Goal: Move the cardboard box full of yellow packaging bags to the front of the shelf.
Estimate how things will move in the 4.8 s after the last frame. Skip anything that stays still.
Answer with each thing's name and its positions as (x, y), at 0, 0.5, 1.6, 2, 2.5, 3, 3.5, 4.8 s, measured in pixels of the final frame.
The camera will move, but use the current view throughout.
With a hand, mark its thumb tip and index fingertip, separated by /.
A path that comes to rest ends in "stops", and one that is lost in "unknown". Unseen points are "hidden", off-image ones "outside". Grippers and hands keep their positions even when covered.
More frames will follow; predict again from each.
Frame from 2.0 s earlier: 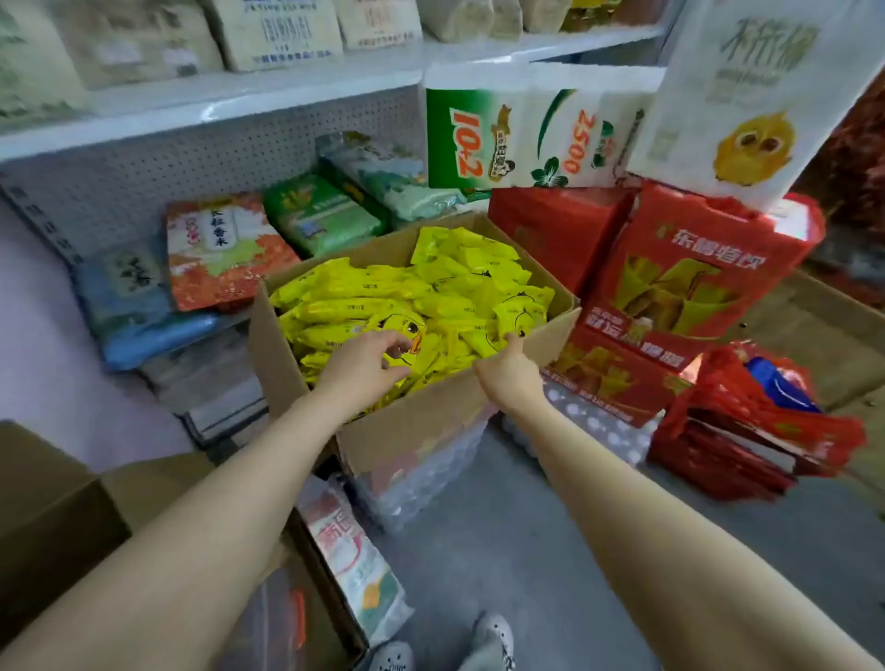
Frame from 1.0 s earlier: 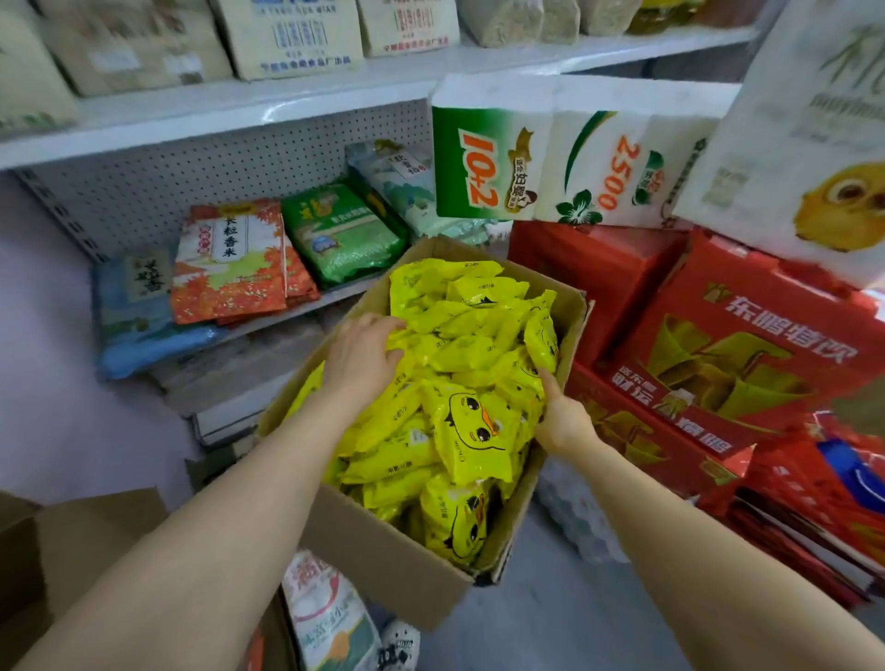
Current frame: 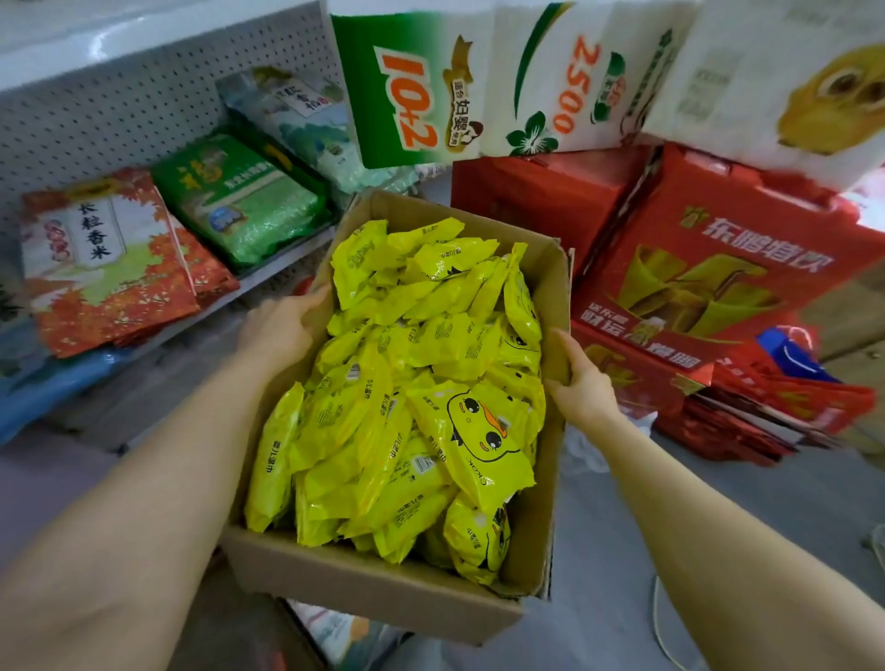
open cardboard box of yellow packs: (408, 412) (477, 484) outside outside outside outside outside hidden
left hand: (304, 328)/(330, 284) (360, 465)/(394, 399) outside outside outside outside unknown
right hand: (552, 378)/(551, 328) (663, 503)/(656, 438) outside outside unknown

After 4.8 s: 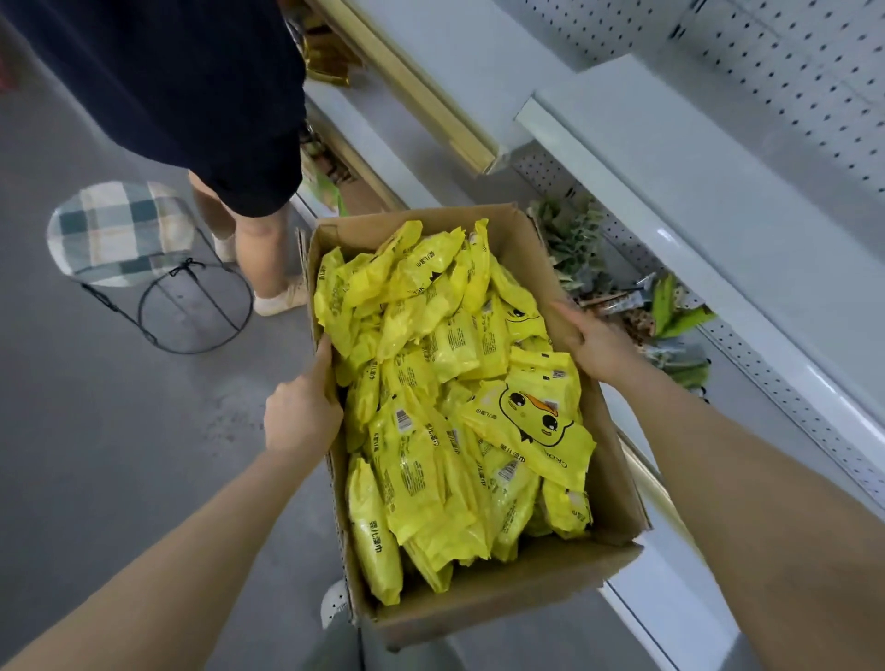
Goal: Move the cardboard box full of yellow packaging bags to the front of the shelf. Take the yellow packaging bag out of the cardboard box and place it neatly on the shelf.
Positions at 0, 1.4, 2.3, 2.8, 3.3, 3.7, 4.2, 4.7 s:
open cardboard box of yellow packs: (463, 419) (485, 415) (472, 418) stops
yellow duck wipes pack: (532, 423) (532, 423) (532, 423) (574, 403) (568, 392) (575, 396) (644, 340) (767, 163)
yellow duck wipes pack: hidden hidden hidden (496, 424) (501, 413) (494, 423) (561, 302) (671, 126)
left hand: (320, 397)/(327, 326) (398, 508)/(375, 436) (484, 509)/(508, 432) (483, 444)/(455, 399) (482, 414)/(494, 372) (506, 429)/(496, 367) (555, 294)/(590, 245) (650, 127)/(670, 64)
right hand: (571, 337)/(551, 297) (607, 325)/(576, 296) (571, 436)/(569, 378) (587, 412)/(604, 374) (606, 413)/(604, 360) (578, 406)/(588, 347) (653, 355)/(660, 310) (759, 194)/(786, 157)

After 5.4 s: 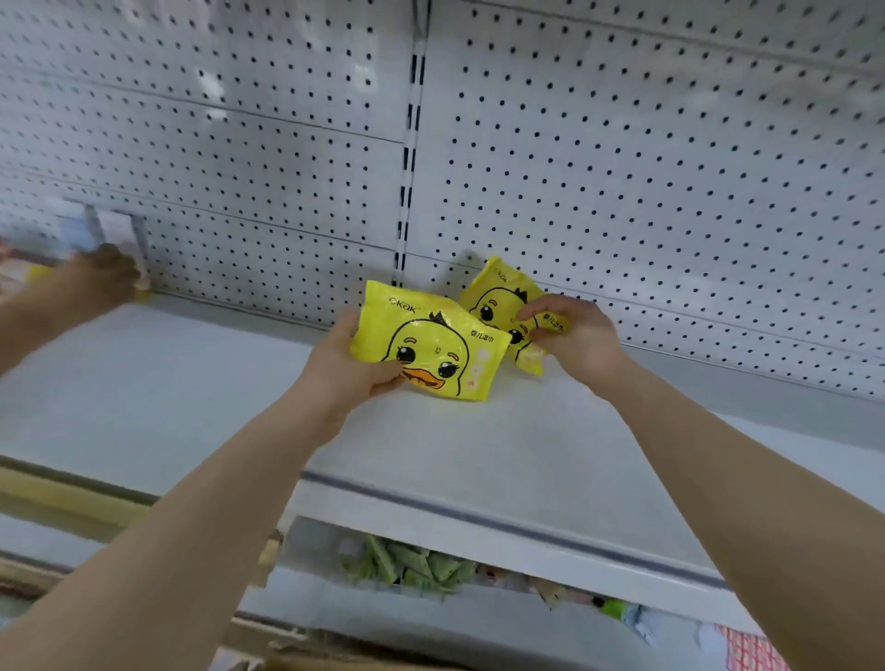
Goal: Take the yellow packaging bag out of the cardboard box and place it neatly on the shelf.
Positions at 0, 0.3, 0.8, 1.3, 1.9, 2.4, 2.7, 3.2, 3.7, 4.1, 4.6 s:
yellow duck wipes pack: (509, 310) (451, 269) (452, 269) (459, 256) (469, 253) (473, 257) (473, 257) hidden hidden hidden hidden
yellow duck wipes pack: (429, 343) (428, 342) (444, 323) (460, 301) stops
left hand: (404, 367)/(388, 313) (393, 342)/(388, 319) (416, 321)/(402, 302) (438, 300)/(412, 292) (412, 315)/(414, 278) (450, 341)/(448, 301) (494, 398)/(492, 349) outside outside outside outside
right hand: (536, 335)/(521, 317) (495, 285)/(466, 279) (504, 286)/(468, 277) (524, 290)/(495, 274) (504, 303)/(514, 277) (520, 353)/(527, 313) (546, 429)/(549, 381) outside outside outside outside

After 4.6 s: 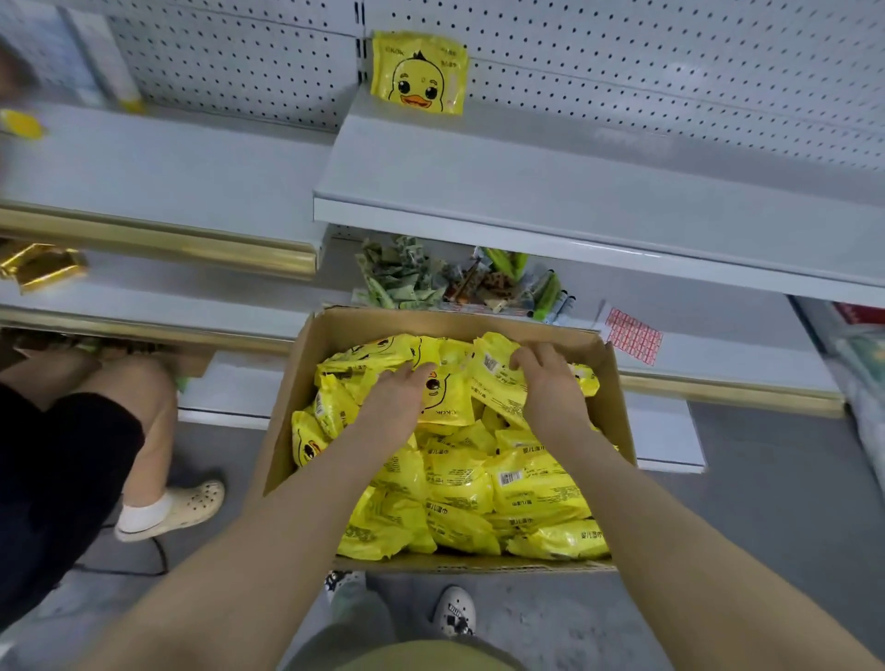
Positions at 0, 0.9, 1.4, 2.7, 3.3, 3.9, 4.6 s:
yellow duck wipes pack: (442, 396) (432, 407) (437, 419) (437, 438) (425, 385) (381, 132) (419, 82)
yellow duck wipes pack: (498, 380) (504, 386) (491, 404) (512, 411) (518, 334) (499, 151) (459, 101)
left hand: (421, 402)/(431, 363) (404, 391)/(403, 362) (420, 412)/(443, 369) (417, 428)/(412, 384) (392, 391)/(394, 358) (363, 155)/(360, 121) (385, 96)/(400, 67)
right hand: (544, 404)/(514, 370) (519, 385)/(522, 355) (485, 383)/(498, 364) (521, 416)/(507, 369) (525, 338)/(525, 313) (517, 164)/(520, 140) (486, 123)/(479, 98)

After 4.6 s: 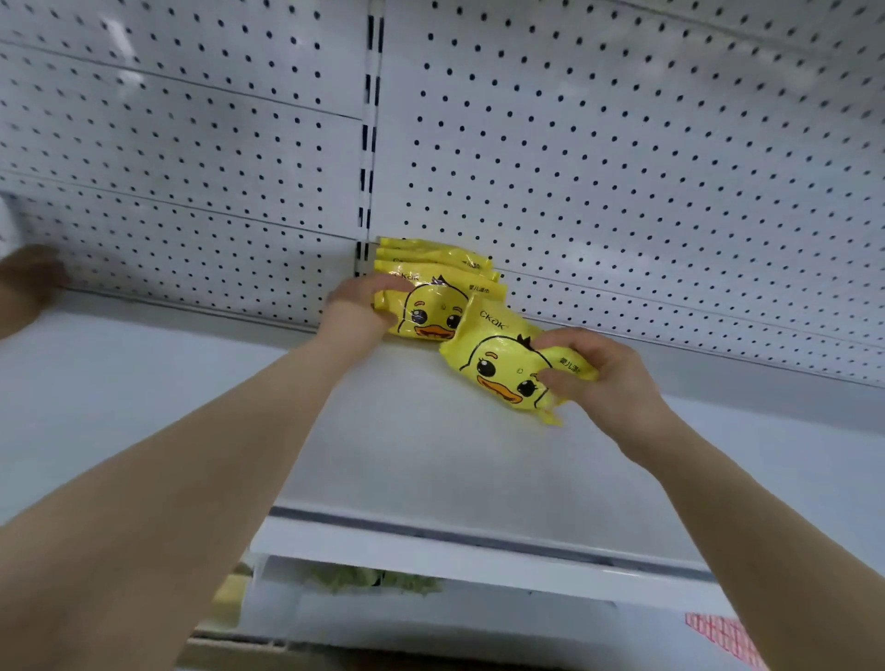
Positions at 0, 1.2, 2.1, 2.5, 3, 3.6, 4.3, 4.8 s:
yellow duck wipes pack: (437, 303) (436, 273) stops
yellow duck wipes pack: (512, 362) (437, 299) stops
left hand: (389, 318)/(413, 286) (360, 377)/(383, 329) outside outside outside outside outside outside
right hand: (540, 377)/(533, 348) (513, 406)/(479, 356) outside outside outside outside outside outside

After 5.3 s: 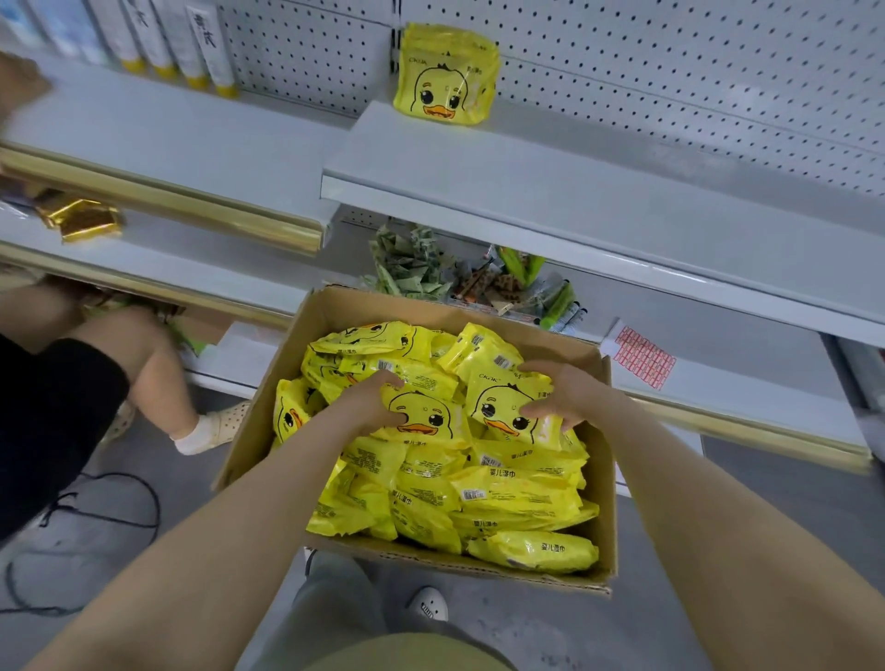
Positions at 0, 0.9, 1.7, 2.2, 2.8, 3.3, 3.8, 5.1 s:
yellow duck wipes pack: (512, 410) (493, 182) (425, 96) (431, 62) (435, 72) stops
yellow duck wipes pack: (420, 419) (371, 201) (397, 138) (418, 103) stops
yellow duck wipes pack: hidden hidden hidden hidden hidden (518, 404) (505, 409) (473, 427)
left hand: (409, 416)/(403, 386) (347, 218)/(355, 176) (373, 144)/(385, 106) (394, 113)/(390, 83) (389, 137)/(397, 100) (440, 289)/(460, 265) (476, 388)/(492, 360) (452, 439)/(437, 413)
right hand: (519, 409)/(518, 367) (510, 194)/(506, 168) (459, 106)/(434, 81) (482, 82)/(452, 72) (489, 117)/(486, 80) (501, 288)/(487, 263) (515, 412)/(518, 384) (505, 444)/(504, 430)

